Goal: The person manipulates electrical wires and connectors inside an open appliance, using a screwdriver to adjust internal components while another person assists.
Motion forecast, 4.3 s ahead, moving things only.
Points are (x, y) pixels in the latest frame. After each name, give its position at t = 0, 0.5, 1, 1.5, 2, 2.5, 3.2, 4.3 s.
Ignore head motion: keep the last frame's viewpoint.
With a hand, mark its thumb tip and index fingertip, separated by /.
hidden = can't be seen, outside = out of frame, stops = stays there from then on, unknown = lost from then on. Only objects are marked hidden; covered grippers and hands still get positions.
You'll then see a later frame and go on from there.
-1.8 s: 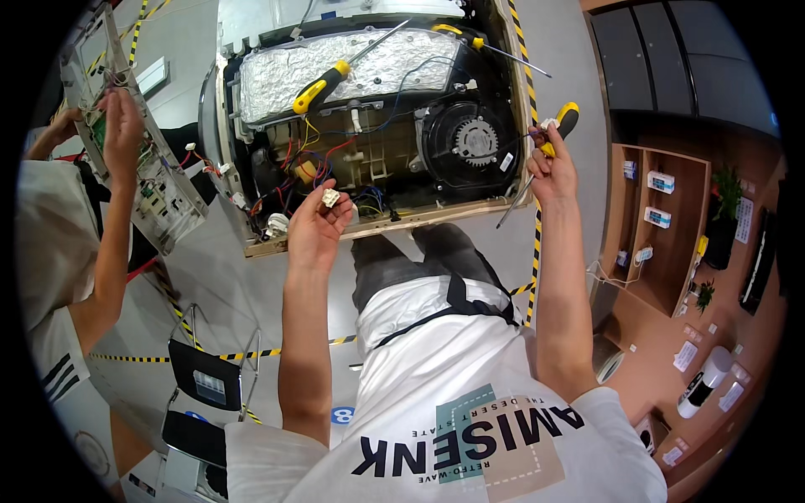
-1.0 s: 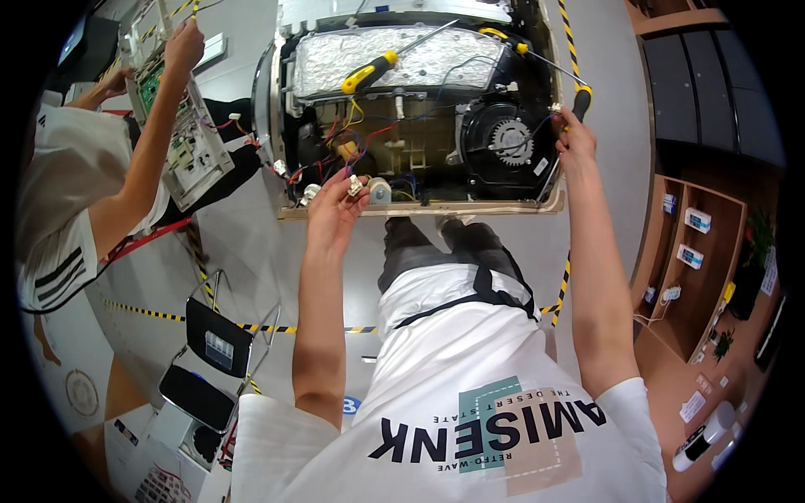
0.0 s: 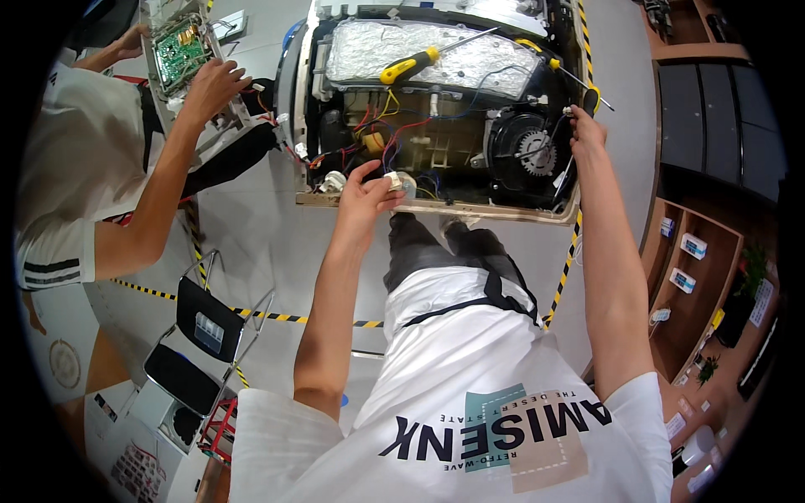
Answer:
yellow and black screwdriver: (585, 123) (587, 119) (571, 106) (540, 92) (540, 91) (546, 92) stops
white connector with red and blue wires: (394, 181) (404, 163) (415, 145) stops
white fan cable plug: (567, 111) (565, 122) (554, 118) (531, 100) (529, 101) (530, 101) (532, 101) (549, 114)
left hand: (387, 176)/(379, 164) (438, 149)/(429, 145) (526, 103)/(525, 92) (523, 105)/(522, 96) (523, 106)/(523, 99) (519, 109)/(516, 99) (526, 105)/(520, 101) (514, 169)/(503, 154)
right hand: (569, 104)/(573, 115) (567, 116)/(571, 119) (559, 112)/(563, 115) (534, 103)/(538, 100) (533, 102)/(537, 100) (537, 103)/(540, 107) (536, 103)/(539, 107) (542, 98)/(546, 105)

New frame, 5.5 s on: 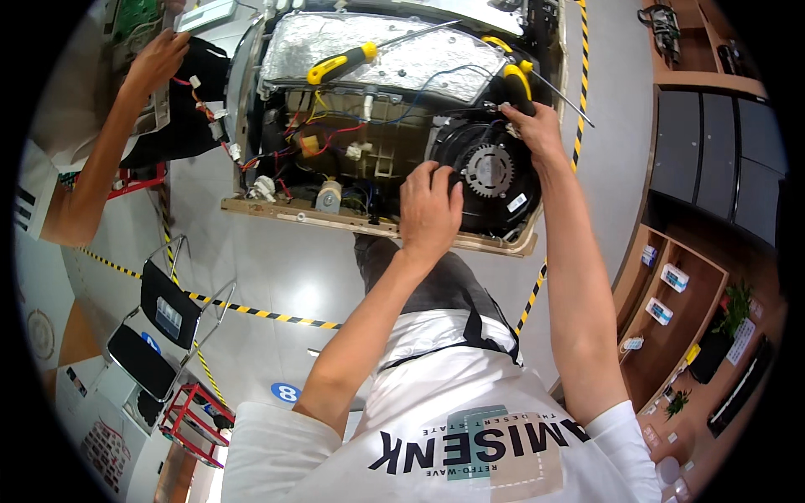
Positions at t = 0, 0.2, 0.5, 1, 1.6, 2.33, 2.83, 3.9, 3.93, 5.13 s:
yellow and black screwdriver: (521, 98) (521, 97) (520, 95) (527, 97) (526, 95) (540, 103) (529, 87) (521, 102) (526, 108) (569, 176)
white fan cable plug: (512, 130) (512, 129) (511, 128) (519, 129) (520, 126) (508, 115) (504, 109) (505, 118) (508, 124) (407, 96)
left hand: (459, 186)/(449, 170) (457, 187)/(448, 169) (456, 186)/(448, 170) (467, 184)/(451, 167) (464, 181)/(453, 166) (449, 182)/(447, 167) (482, 112)/(473, 107) (442, 107)/(449, 107) (439, 110)/(447, 109) (463, 139)/(456, 120)
right hand: (501, 108)/(505, 110) (500, 106)/(503, 108) (502, 107)/(506, 109) (510, 105)/(514, 115) (508, 104)/(511, 104) (521, 106)/(524, 110) (508, 92)/(513, 92) (507, 111)/(513, 113) (510, 114)/(516, 117) (549, 176)/(551, 177)

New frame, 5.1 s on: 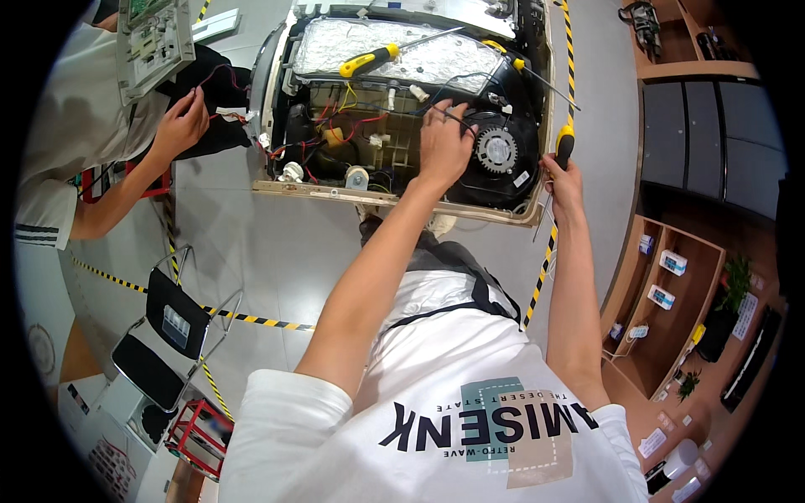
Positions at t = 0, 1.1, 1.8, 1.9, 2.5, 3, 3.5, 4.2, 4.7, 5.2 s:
yellow and black screwdriver: (562, 156) (537, 192) (488, 201) (489, 198) (455, 197) (450, 183) (422, 122) (352, 60) (334, 58) (310, 68)
round white pressure sensor: (292, 172) (292, 172) (292, 172) (293, 173) (300, 178) (294, 156) (313, 157) (311, 149) stops
white fan cable plug: (419, 93) (457, 230) (442, 244) (443, 244) (419, 224) (408, 187) (387, 123) stops
left hand: (470, 127)/(463, 112) (473, 216)/(476, 201) (367, 198)/(368, 187) (313, 178)/(311, 170) (303, 181)/(298, 169) (293, 144)/(299, 149) (310, 148)/(315, 150) (316, 147)/(328, 130) (319, 145)/(332, 128) (323, 147)/(335, 130)
right hand: (545, 157)/(547, 158) (515, 191)/(516, 194) (474, 206)/(490, 203) (475, 206)/(492, 201) (455, 202)/(461, 190) (441, 189)/(450, 168) (409, 114)/(410, 127) (377, 22)/(352, 35) (356, 10)/(330, 29) (315, 17)/(314, 42)

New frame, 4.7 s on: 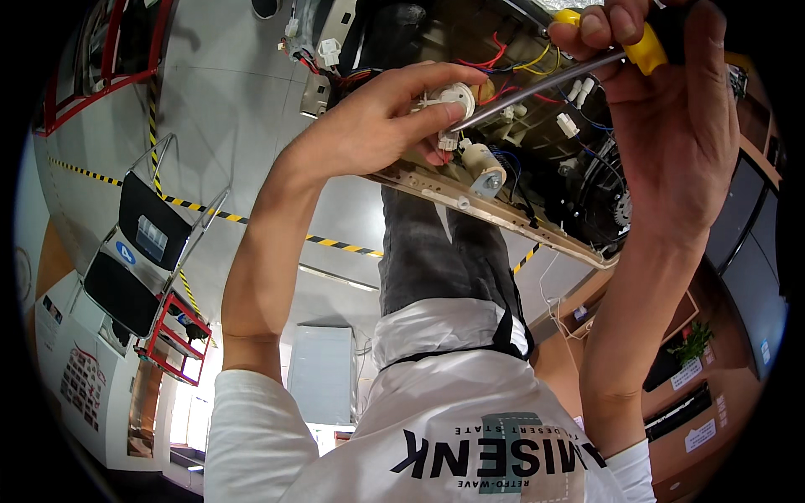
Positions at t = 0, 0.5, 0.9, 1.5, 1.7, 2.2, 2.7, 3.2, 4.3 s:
yellow and black screwdriver: (644, 48) (598, 22) (610, 48) (647, 153) (633, 81) (608, 102) (574, 299) (633, 242) (493, 324)
round white pressure sensor: (450, 107) (452, 110) (446, 106) (444, 103) (452, 111) (447, 115) (436, 99) (435, 88) (426, 80)
left hand: (466, 114)/(485, 85) (469, 118)/(484, 87) (466, 113)/(477, 88) (464, 107)/(477, 87) (466, 114)/(488, 88) (459, 124)/(480, 100) (453, 101)/(466, 89) (443, 81)/(465, 73) (431, 64)/(446, 66)

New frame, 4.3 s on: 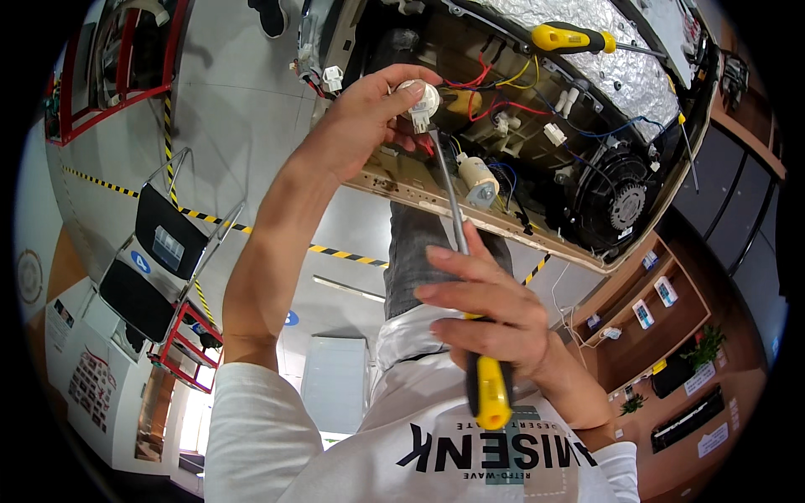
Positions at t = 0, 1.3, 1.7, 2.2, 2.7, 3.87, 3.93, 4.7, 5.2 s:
yellow and black screwdriver: (481, 321) (459, 155) (472, 149) (485, 144) (481, 151) (485, 159) (485, 159) (517, 151) (600, 165)
round white pressure sensor: (419, 101) (411, 109) (422, 108) (428, 111) (429, 121) (426, 155) stops
left hand: (423, 86)/(439, 86) (441, 110)/(450, 102) (450, 105)/(451, 95) (449, 105)/(449, 99) (450, 111)/(452, 106) (441, 174)/(451, 146) (439, 175)/(448, 148) (439, 177)/(437, 165) (433, 176)/(433, 164)
right hand: (445, 343)/(447, 328) (444, 164)/(453, 146) (442, 159)/(450, 141) (445, 149)/(450, 155) (442, 157)/(449, 166) (457, 176)/(453, 166) (459, 176)/(454, 167) (483, 165)/(482, 154) unknown

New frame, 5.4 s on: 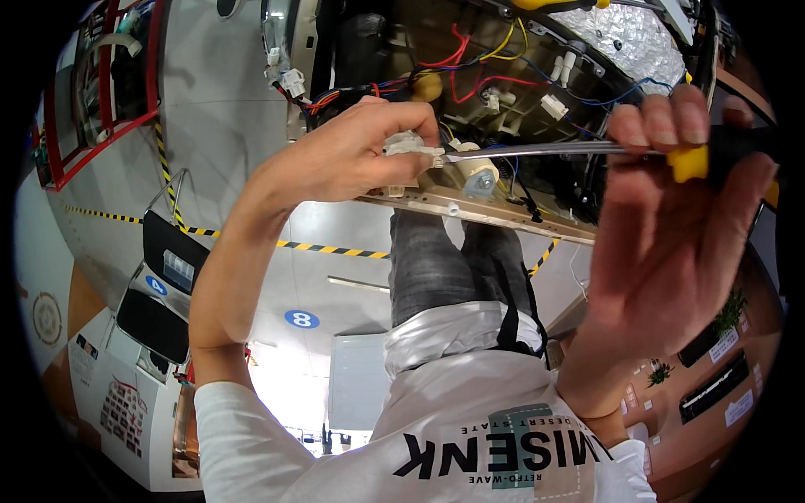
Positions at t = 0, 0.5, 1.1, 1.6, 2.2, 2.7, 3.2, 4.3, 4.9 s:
yellow and black screwdriver: (673, 156) (661, 154) (630, 245) (635, 195) (604, 252) (611, 231) (629, 273) (656, 152) (497, 336)
round white pressure sensor: (406, 147) (406, 147) (413, 147) (406, 142) (404, 134) (406, 138) (394, 130) (391, 138) (391, 129)
left hand: (422, 169)/(420, 156) (423, 165)/(417, 155) (429, 164)/(423, 150) (422, 157)/(416, 145) (417, 145)/(408, 134) (420, 148)/(410, 140) (420, 108)/(416, 112) (426, 117)/(416, 122) (416, 108)/(411, 113)
right hand: (759, 188)/(739, 134) (748, 181)/(722, 126) (606, 266)/(672, 198) (665, 192)/(664, 171) (591, 250)/(628, 226) (619, 227)/(634, 208) (618, 289)/(646, 241) (670, 171)/(658, 129) (467, 351)/(469, 337)

